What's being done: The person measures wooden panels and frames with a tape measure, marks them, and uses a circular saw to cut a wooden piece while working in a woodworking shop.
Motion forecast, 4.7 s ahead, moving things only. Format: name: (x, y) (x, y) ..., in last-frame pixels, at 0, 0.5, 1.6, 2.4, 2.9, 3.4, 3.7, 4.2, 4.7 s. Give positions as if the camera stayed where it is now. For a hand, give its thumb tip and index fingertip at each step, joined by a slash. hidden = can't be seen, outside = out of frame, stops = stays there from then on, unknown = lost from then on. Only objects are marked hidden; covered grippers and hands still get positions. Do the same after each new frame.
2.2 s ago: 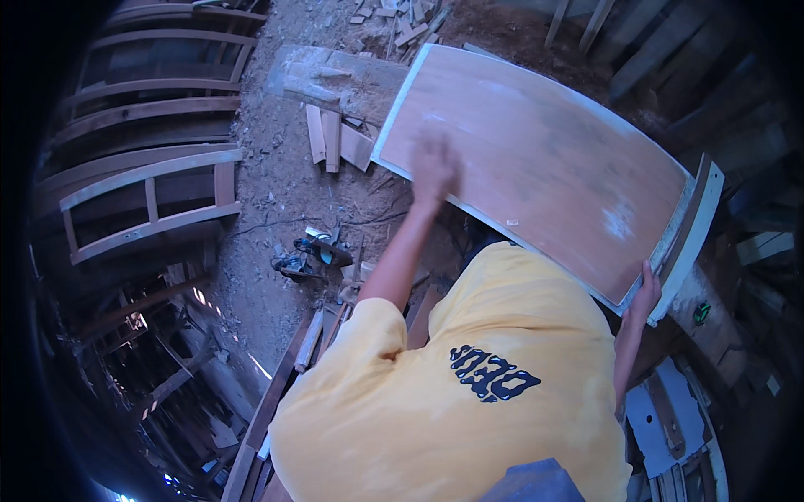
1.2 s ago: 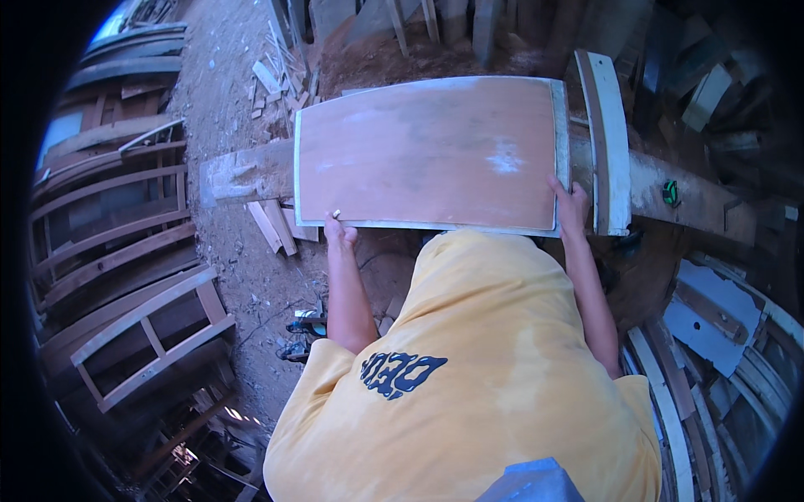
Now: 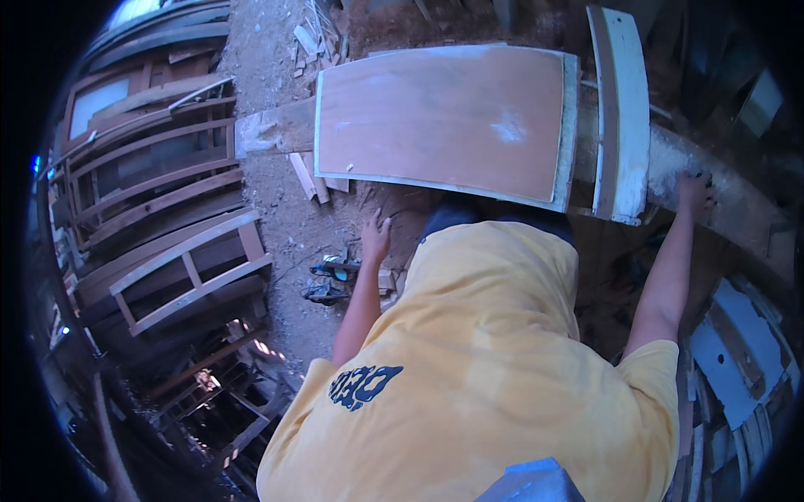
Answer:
green and black tape measure: (695, 184) (697, 182) (420, 148) (510, 110) (559, 109) (558, 112) (556, 113) (596, 135) (560, 114)
left hand: (388, 220)/(377, 207) (497, 155)/(480, 127) (435, 159)/(448, 157) (348, 128)/(349, 128) (345, 126)/(346, 128) (344, 126)/(346, 128) stops
right hand: (686, 168)/(708, 170) (687, 176)/(704, 176) (433, 164)/(450, 147) (535, 132)/(549, 127) (579, 136)/(598, 136) (578, 139)/(599, 140) (573, 137)/(595, 140) unknown

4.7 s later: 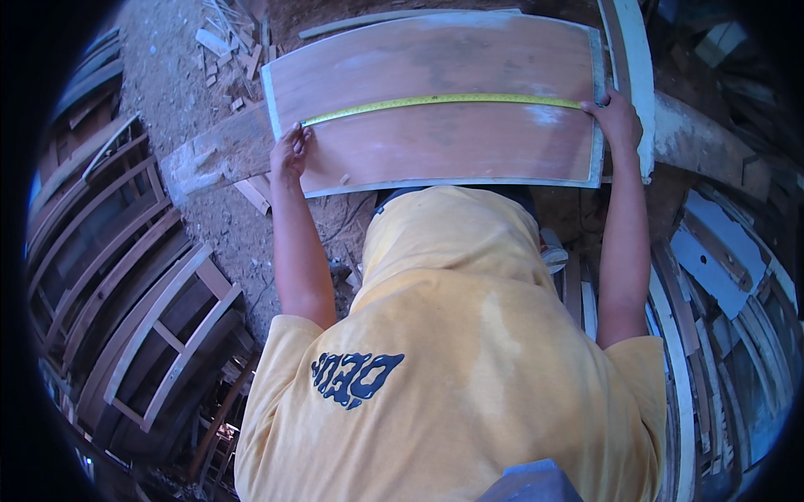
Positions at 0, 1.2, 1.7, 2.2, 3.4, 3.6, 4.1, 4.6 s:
green and black tape measure: (603, 100) (690, 146) (686, 141) stops
white board with wooden frame strips: (633, 73) (633, 73) (628, 98) (655, 157) (512, 84) (515, 80) (549, 98) (536, 97)
left hand: (296, 124)/(298, 126) (475, 159)/(474, 151) (436, 156)/(422, 133) (425, 132)/(415, 110) (409, 23)/(378, 15) (416, 19)/(380, 16) (448, 17)/(406, 6) (515, 104)/(492, 65)
right hand: (585, 105)/(605, 107) (667, 129)/(675, 130) (649, 169)/(638, 167) (653, 227)/(651, 221) (546, 181)/(539, 180) (549, 180)/(544, 180) (571, 180)/(568, 180) (557, 190)/(565, 190)

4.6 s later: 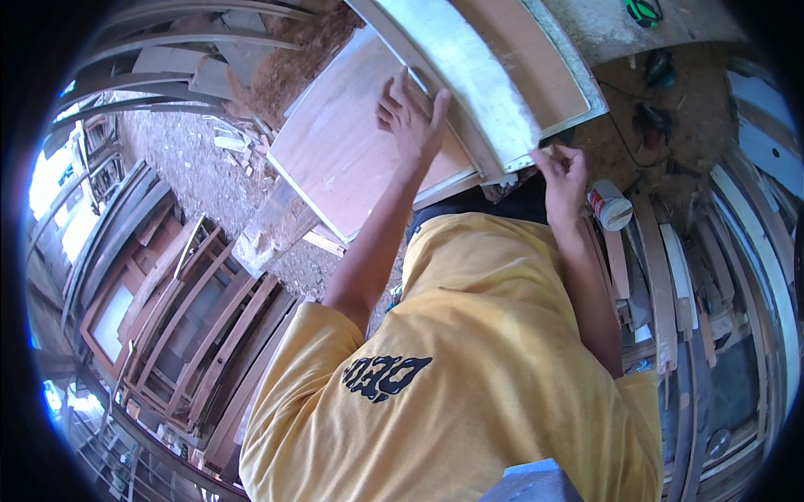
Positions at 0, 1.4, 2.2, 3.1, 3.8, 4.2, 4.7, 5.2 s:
white board with wooden frame strips: (465, 69) (481, 72) (494, 71) (492, 55) (486, 36) stops
left hand: (442, 92)/(399, 72) (464, 93)/(419, 64) (503, 176)/(500, 120) (511, 169)/(508, 113) (512, 162)/(496, 102) unknown
right hand: (537, 153)/(553, 147) (566, 124)/(580, 126) (556, 136)/(561, 135) (562, 130)/(566, 129) (572, 126)/(574, 120) (569, 125)/(569, 117) (567, 125)/(569, 117) (551, 138)/(556, 127)

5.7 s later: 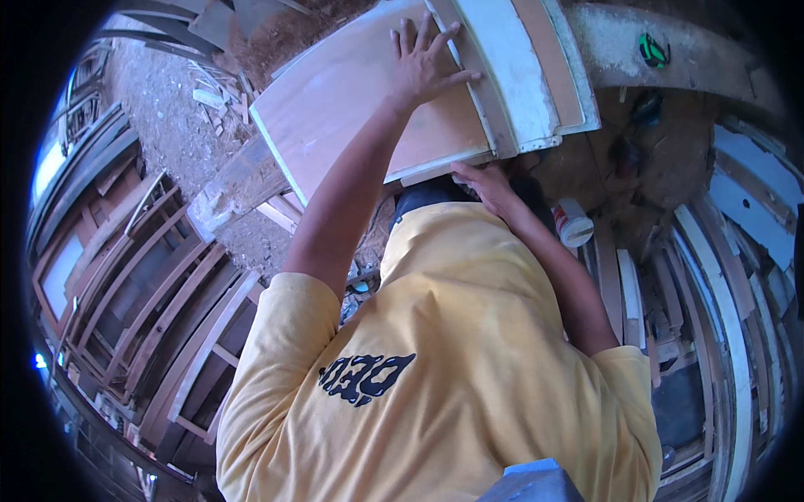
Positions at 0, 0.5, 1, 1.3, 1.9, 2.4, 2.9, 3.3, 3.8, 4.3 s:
white board with wooden frame strips: (505, 60) (508, 66) (511, 69) (512, 68) (512, 73) (496, 69) (370, 62) (335, 77) (356, 67) outside
right hand: (456, 167)/(461, 152) (455, 168)/(454, 158) (457, 169)/(458, 156) (458, 171)/(460, 156) (458, 168)/(458, 159) (470, 178)/(483, 167) (497, 223)/(537, 178) (492, 236)/(531, 186) (521, 222)/(558, 185) (541, 222)/(581, 196)

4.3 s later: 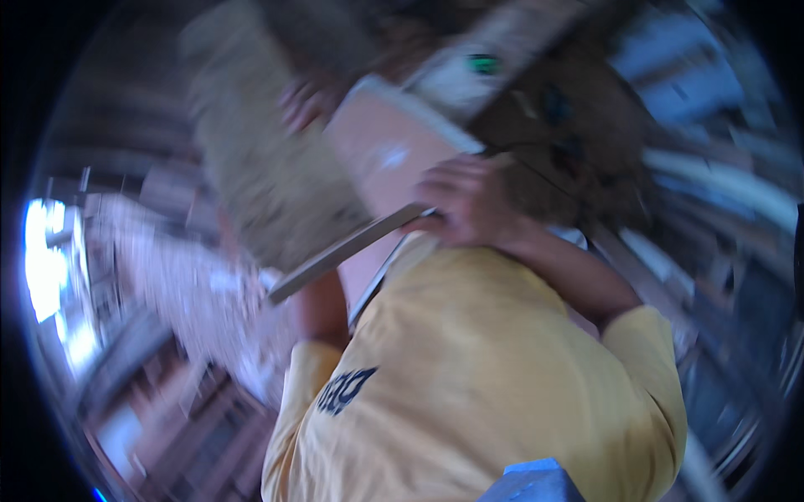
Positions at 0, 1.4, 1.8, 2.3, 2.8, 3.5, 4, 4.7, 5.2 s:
white board with wooden frame strips: (276, 144) (720, 198) (699, 227) (712, 250) hidden hidden hidden hidden hidden
left hand: (283, 148)/(302, 142) (674, 199)/(676, 168) (621, 196)/(638, 180) (518, 163)/(523, 148) (508, 181)/(503, 166) (427, 330)/(429, 332) (456, 367)/(457, 363) (416, 422)/(420, 416) (401, 433)/(406, 427)
right hand: (409, 234)/(428, 202) (718, 249)/(730, 256) (712, 234)/(704, 235) (722, 254)/(718, 257) (604, 247)/(609, 247) (437, 161)/(431, 153) (329, 279)/(305, 267) (294, 364)/(278, 360) (258, 361)/(253, 357)

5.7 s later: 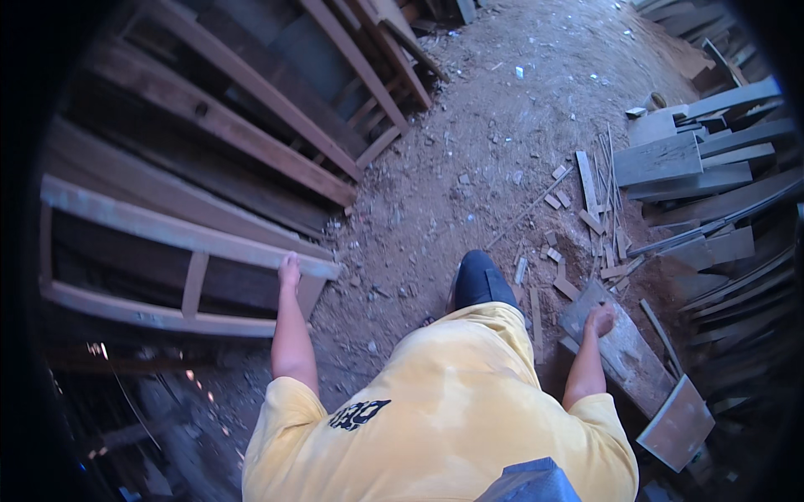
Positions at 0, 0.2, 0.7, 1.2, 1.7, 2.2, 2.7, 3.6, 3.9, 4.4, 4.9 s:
left hand: (299, 254)/(303, 254) (349, 178)/(348, 173) (408, 208)/(408, 218) (466, 23)/(466, 27) (530, 25)/(526, 28) (578, 16)/(571, 16) (655, 22)/(653, 24) (713, 81)/(711, 82) (751, 109)/(750, 113) (762, 146)/(760, 148) (775, 212)/(776, 222)
right hand: (602, 306)/(602, 305) (611, 278)/(613, 277) (586, 115)/(586, 114) (584, 146)/(584, 149) (625, 81)/(626, 85) (649, 79)/(650, 84) (666, 96)/(665, 101) (715, 117)/(714, 120) (728, 129)/(727, 132) (755, 150)/(754, 150) (714, 94)/(711, 91)

